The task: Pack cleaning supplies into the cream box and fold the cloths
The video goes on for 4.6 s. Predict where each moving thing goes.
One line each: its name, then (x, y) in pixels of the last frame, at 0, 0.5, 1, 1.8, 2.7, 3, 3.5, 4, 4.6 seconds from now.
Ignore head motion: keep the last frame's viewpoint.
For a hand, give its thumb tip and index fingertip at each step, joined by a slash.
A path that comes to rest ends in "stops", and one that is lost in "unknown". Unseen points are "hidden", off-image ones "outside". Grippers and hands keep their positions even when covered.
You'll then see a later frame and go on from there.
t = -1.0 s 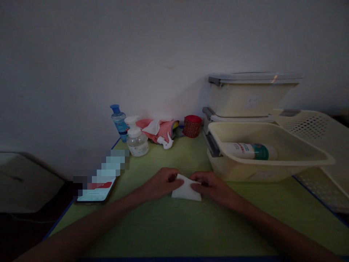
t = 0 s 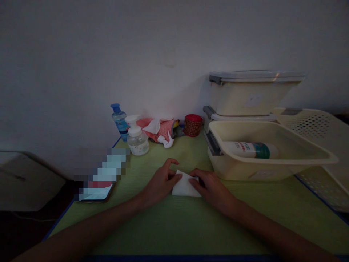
left hand: (181, 174)/(180, 166) (179, 173)/(177, 159) (177, 173)/(178, 157) (180, 172)/(182, 174) (180, 174)/(182, 175) (179, 174)/(182, 174) (181, 178)/(185, 165) (191, 198)/(189, 172) (193, 202)/(190, 174)
right hand: (191, 179)/(188, 182) (190, 176)/(188, 181) (190, 177)/(189, 178) (191, 177)/(188, 174) (195, 176)/(190, 175) (189, 190)/(181, 176) (187, 201)/(180, 178) (189, 202)/(180, 177) (196, 195)/(189, 188)

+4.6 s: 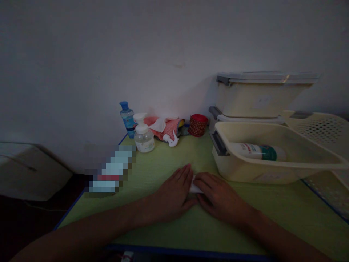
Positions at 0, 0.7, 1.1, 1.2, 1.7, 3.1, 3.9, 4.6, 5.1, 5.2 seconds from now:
white folded cloth: (195, 186) (194, 180) (193, 180) (193, 179) (196, 175) (195, 177) (201, 210) (200, 201) (200, 214) (200, 213)
left hand: (197, 201)/(195, 173) (188, 181)/(191, 180) (193, 180)/(190, 178) (193, 180)/(189, 178) (192, 180)/(189, 174) (188, 177)/(190, 176) (188, 198)/(201, 210) (196, 197)/(193, 190) (197, 202)/(195, 179) (198, 202)/(195, 178)
right hand: (200, 193)/(193, 186) (204, 178)/(199, 178) (196, 185)/(197, 175) (196, 185)/(197, 176) (197, 180)/(200, 171) (196, 186)/(198, 178) (201, 213)/(196, 205) (197, 203)/(197, 197) (194, 208)/(200, 207) (193, 209)/(202, 208)

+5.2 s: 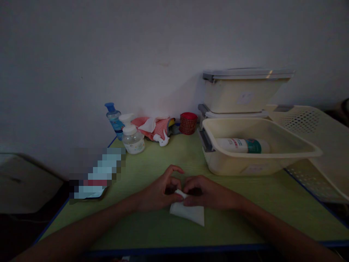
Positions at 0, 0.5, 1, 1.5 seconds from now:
white folded cloth: (188, 210) (188, 204) (193, 214) (258, 142)
left hand: (186, 199)/(184, 176) (178, 172)/(178, 163) (191, 160)/(192, 144) (252, 168)/(242, 151)
right hand: (181, 206)/(191, 204) (181, 199)/(191, 198) (199, 220)/(199, 212) (269, 133)/(260, 144)

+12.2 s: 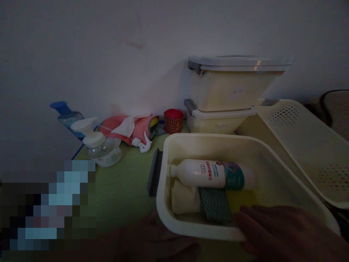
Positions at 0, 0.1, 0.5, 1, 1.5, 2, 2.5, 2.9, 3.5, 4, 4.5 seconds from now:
open cream plastic box: hidden (233, 185) (227, 156) (227, 156) (231, 156) stops
white spray trigger head with tube: (143, 145) (143, 145) (143, 145) (143, 145) (143, 145) (144, 143) (149, 150) (146, 164) (113, 200) (108, 157) (118, 165)

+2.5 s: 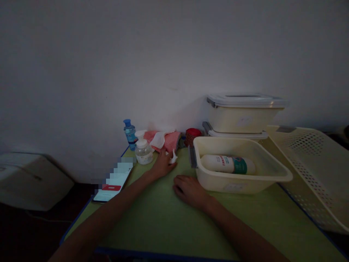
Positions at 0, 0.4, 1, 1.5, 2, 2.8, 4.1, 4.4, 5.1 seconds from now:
white spray trigger head with tube: (173, 158) (172, 166) (160, 177) (153, 155) (158, 161) (153, 159) (154, 156) (175, 151) (209, 140)
left hand: (176, 163)/(175, 153) (172, 173)/(174, 162) (164, 180)/(168, 168) (143, 145)/(157, 153) (150, 147)/(163, 153) (149, 151)/(151, 151) (151, 153)/(150, 152) (174, 151)/(172, 150) (205, 144)/(200, 148)
right hand: (176, 186)/(176, 188) (176, 186)/(175, 187) (177, 187)/(170, 174) (180, 180)/(175, 173) (178, 180)/(175, 179) (182, 186)/(173, 183) (216, 185)/(207, 176) (246, 165)/(239, 164) (248, 141)/(243, 141)

